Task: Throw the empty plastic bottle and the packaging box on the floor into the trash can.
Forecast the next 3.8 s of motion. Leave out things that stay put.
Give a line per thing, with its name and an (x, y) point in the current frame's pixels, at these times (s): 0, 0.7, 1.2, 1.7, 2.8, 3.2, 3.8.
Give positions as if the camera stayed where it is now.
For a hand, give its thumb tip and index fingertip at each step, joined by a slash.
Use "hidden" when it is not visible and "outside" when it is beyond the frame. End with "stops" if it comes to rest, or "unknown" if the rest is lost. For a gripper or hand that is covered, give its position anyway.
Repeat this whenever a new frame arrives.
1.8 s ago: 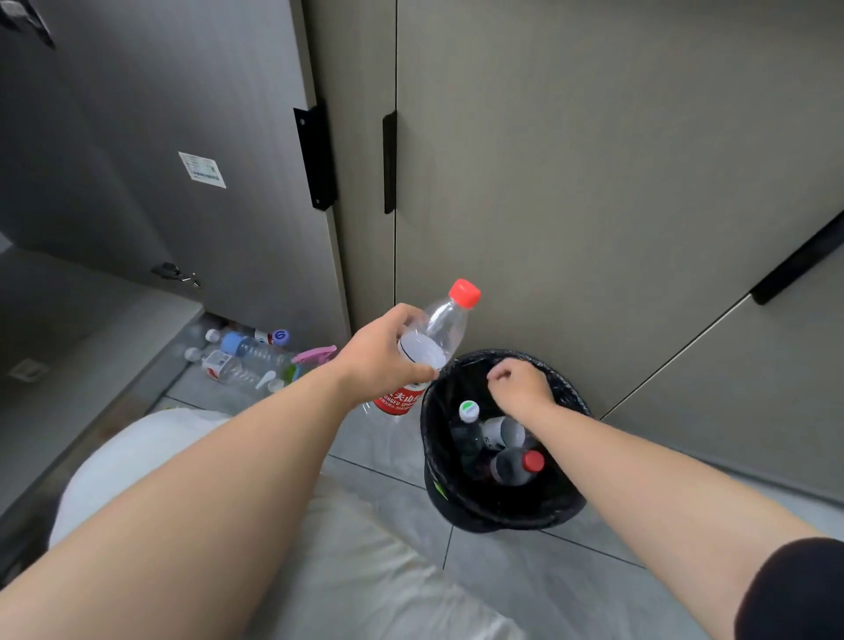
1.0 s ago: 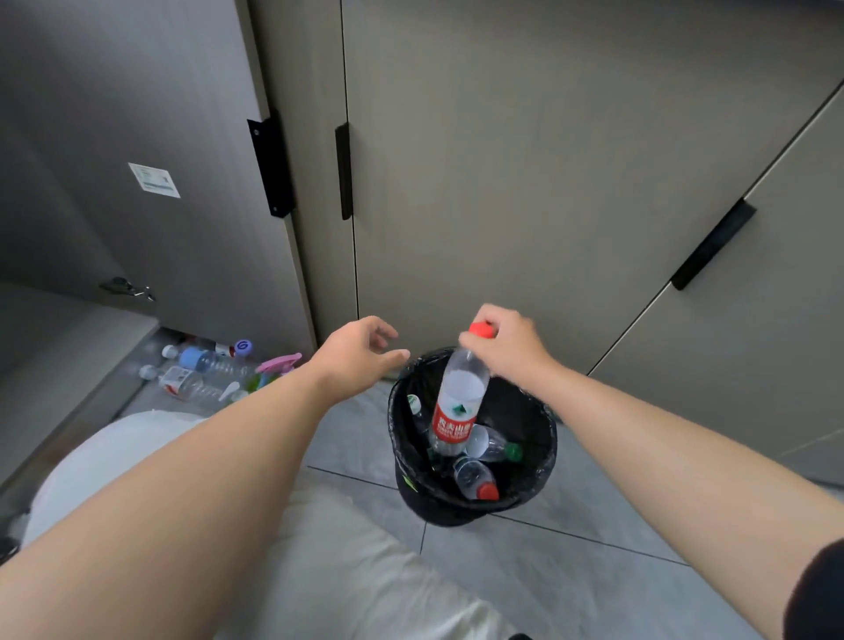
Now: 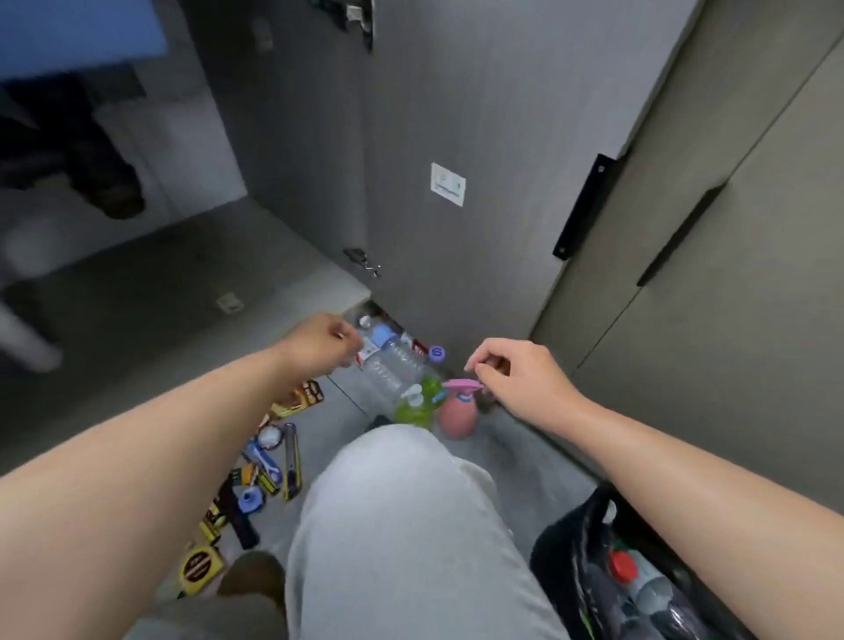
clear bottle with white cap and red-white label: (377, 368) (377, 368) (344, 372) (339, 327) (594, 435) (594, 442) (644, 494)
clear bottle with blue label: (392, 346) (392, 346) (374, 368) (376, 315) (712, 568) (700, 638) (700, 638)
left hand: (364, 342)/(364, 351) (309, 397)/(308, 381) (352, 366)/(338, 374) (358, 327)/(344, 309) (686, 474)/(641, 426) (655, 511)/(650, 424) (617, 483)/(614, 415)
right hand: (492, 375)/(475, 379) (366, 360)/(381, 338) (349, 366)/(371, 364) (344, 298)/(353, 311) (711, 542)/(741, 542) (748, 432)/(739, 413) (698, 552)/(707, 498)

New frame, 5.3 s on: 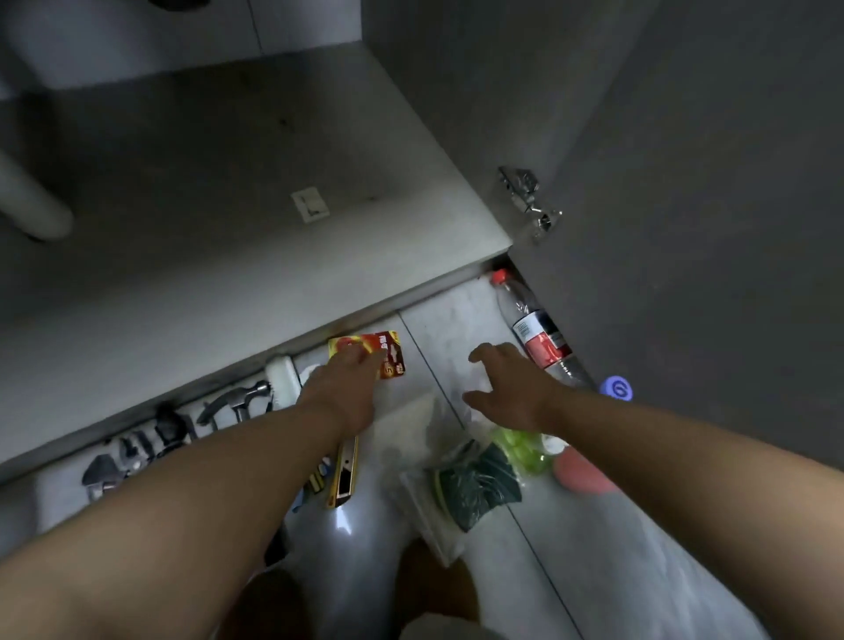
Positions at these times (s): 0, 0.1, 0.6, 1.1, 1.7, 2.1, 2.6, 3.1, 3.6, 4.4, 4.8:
clear bottle with red cap and red label: (538, 333) (538, 333) (526, 308) (470, 346) outside outside outside outside outside stops
red and yellow battery package: (368, 354) (368, 354) (401, 357) (384, 370) (698, 455) outside hidden hidden hidden outside outside
left hand: (363, 405)/(377, 349) (363, 391)/(372, 333) (403, 391)/(385, 336) (403, 406)/(368, 367) (729, 490)/(586, 366) outside outside outside outside outside outside
right hand: (461, 392)/(470, 354) (468, 383)/(477, 336) (493, 339)/(536, 307) (442, 371)/(449, 322) (830, 499)/(842, 386) unknown

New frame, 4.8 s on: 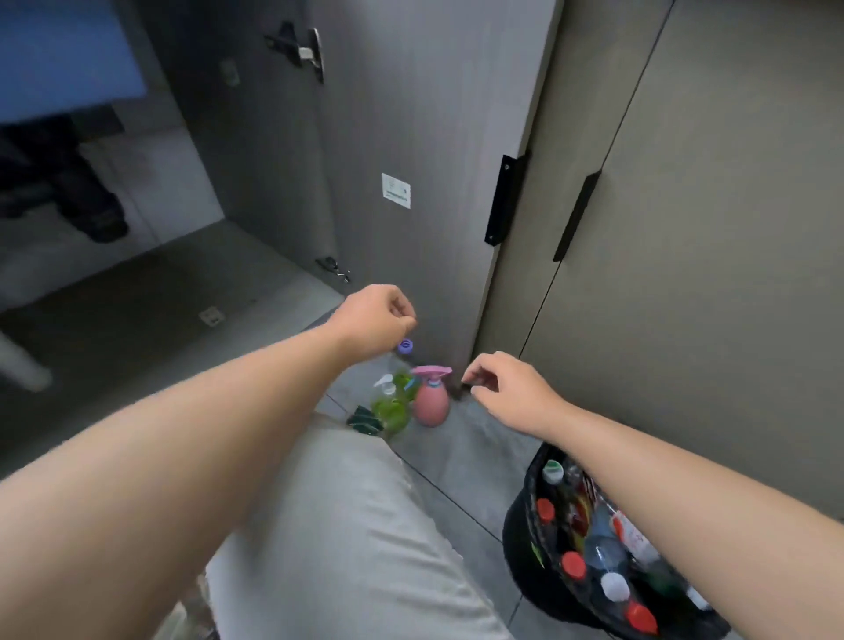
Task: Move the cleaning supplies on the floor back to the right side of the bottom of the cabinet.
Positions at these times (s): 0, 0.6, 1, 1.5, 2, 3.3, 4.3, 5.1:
pink spray bottle: (431, 399) (420, 396) (412, 371) (336, 324) (340, 342) (344, 326) stops
green soap bottle with white pump: (389, 410) (389, 410) (389, 410) (389, 410) (389, 408) (370, 345) stops
green liquid bottle with purple cap: (405, 371) (405, 371) (405, 371) (405, 371) (405, 371) (370, 353) (390, 357) (390, 357)
clear bag of green scouring pads: (364, 421) (364, 421) (364, 421) (364, 421) (364, 421) (364, 421) (345, 423) (321, 353)
left hand: (407, 320)/(412, 323) (322, 380)/(324, 376) (365, 368)/(364, 351) (342, 343)/(330, 314) (348, 353)/(335, 335) (350, 357)/(337, 327) (355, 432)/(337, 423) (327, 349)/(320, 361)
right hand: (478, 391)/(467, 386) (424, 381)/(426, 372) (405, 332)/(422, 333) (326, 286)/(329, 275) (387, 381)/(377, 381) (366, 337)/(361, 340) (375, 416)/(373, 434) (346, 362)/(343, 369)

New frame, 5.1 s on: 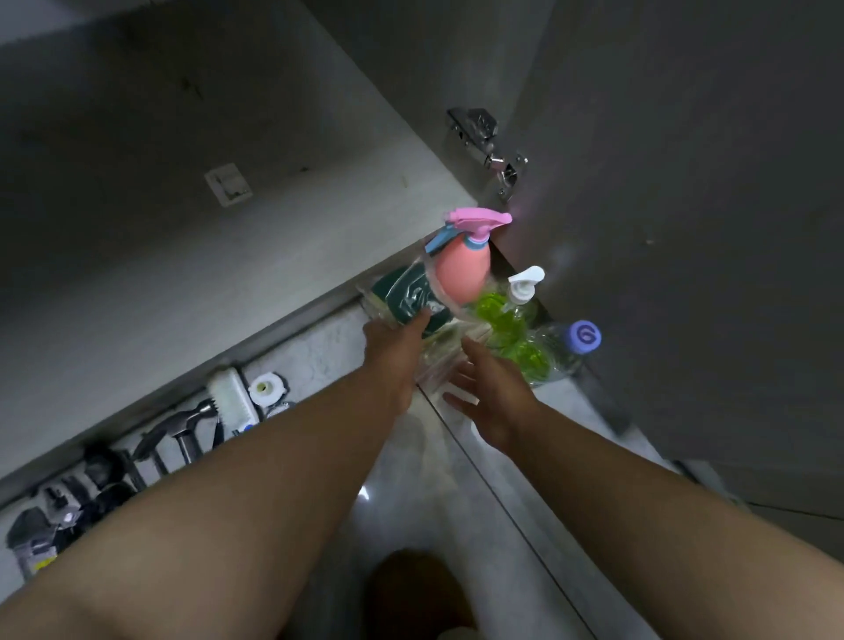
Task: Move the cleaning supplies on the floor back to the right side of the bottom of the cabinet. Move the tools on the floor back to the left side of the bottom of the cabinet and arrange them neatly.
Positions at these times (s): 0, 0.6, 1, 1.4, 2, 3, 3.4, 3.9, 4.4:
round steel scrubber: (282, 423) (282, 423) (282, 423) (280, 424) (272, 464) (252, 473) (377, 452) (473, 394) (475, 387)
small black bundle: (106, 480) (106, 480) (106, 480) (106, 480) (106, 480) (97, 476) (78, 491) (317, 444) (393, 451)
left hand: (431, 307)/(410, 317) (278, 392)/(276, 400) (143, 573)/(168, 523) (237, 523)/(233, 476) (228, 507)/(229, 492) (115, 489)/(88, 489) (99, 480)/(88, 514) (323, 453)/(312, 459) (394, 480)/(393, 468)
right hand: (460, 338)/(451, 351) (401, 422)/(396, 425) (312, 458)/(314, 444) (292, 455)/(267, 412) (257, 508)/(249, 459) (225, 502)/(231, 478) (357, 482)/(357, 453) (471, 401)/(479, 387) (376, 455)/(376, 473)

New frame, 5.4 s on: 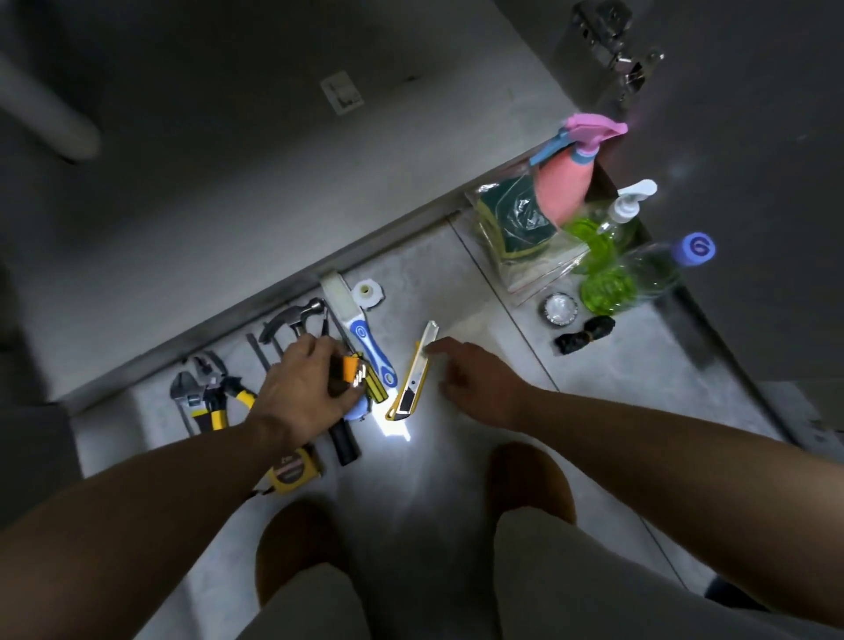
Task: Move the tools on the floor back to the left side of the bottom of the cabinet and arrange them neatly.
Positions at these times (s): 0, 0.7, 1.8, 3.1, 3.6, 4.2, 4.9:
small white round fitting: (368, 293) (368, 293) (450, 262) (443, 245) stops
small blue round fitting: (356, 409) (360, 408) (381, 329) (439, 278) stops
yellow utility knife: (414, 372) (414, 372) (414, 372) (414, 372) (382, 366) (329, 403) (382, 364)
left hand: (364, 390)/(347, 355) (363, 409)/(362, 392) (401, 346)/(396, 320) (335, 383)/(333, 353) (305, 388)/(295, 363) (283, 497)/(253, 446) (259, 446)/(225, 446)
right hand: (446, 386)/(432, 352) (386, 351)/(372, 305) (456, 269)/(457, 255) (457, 284)/(466, 268) (407, 397)/(394, 359) (376, 410)/(355, 391) (409, 385)/(415, 353)

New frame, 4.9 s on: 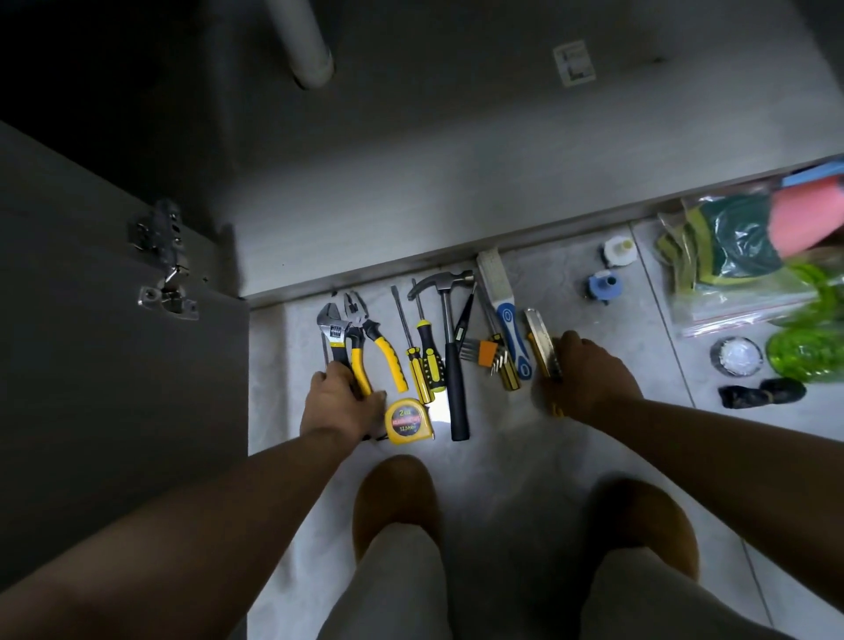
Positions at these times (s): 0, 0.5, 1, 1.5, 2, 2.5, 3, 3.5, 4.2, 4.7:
yellow utility knife: (543, 355) (630, 356) (550, 333) (548, 317) stops
yellow and black pliers: (368, 340) (374, 339) (388, 350) (445, 342) (501, 338) (570, 344) (617, 340) (546, 357) (523, 347) (522, 333)
blue and white cleaning brush: (505, 313) (505, 313) (505, 313) (505, 308) (610, 373) (799, 467) (807, 453) (807, 453) (807, 453) hidden
claw hammer with black handle: (451, 354) (451, 354) (451, 354) (451, 354) (451, 354) (451, 354) (451, 354) (451, 354) (451, 354) (353, 359)
left hand: (383, 392)/(353, 382) (382, 386)/(377, 391) (368, 394)/(351, 396) (418, 389)/(416, 387) (465, 381)/(457, 387) (533, 379)/(525, 378) (564, 394)/(564, 385) (465, 389)/(459, 366) (461, 356)/(440, 356) (347, 382)/(341, 388)
right hand: (540, 383)/(555, 353) (625, 386)/(653, 375) (556, 359)/(570, 335) (519, 337)/(528, 330) (589, 403)/(600, 402) (766, 475)/(754, 500) (585, 371)/(600, 374) (539, 405)/(568, 374) (548, 381)/(547, 368) (497, 420)/(494, 411)

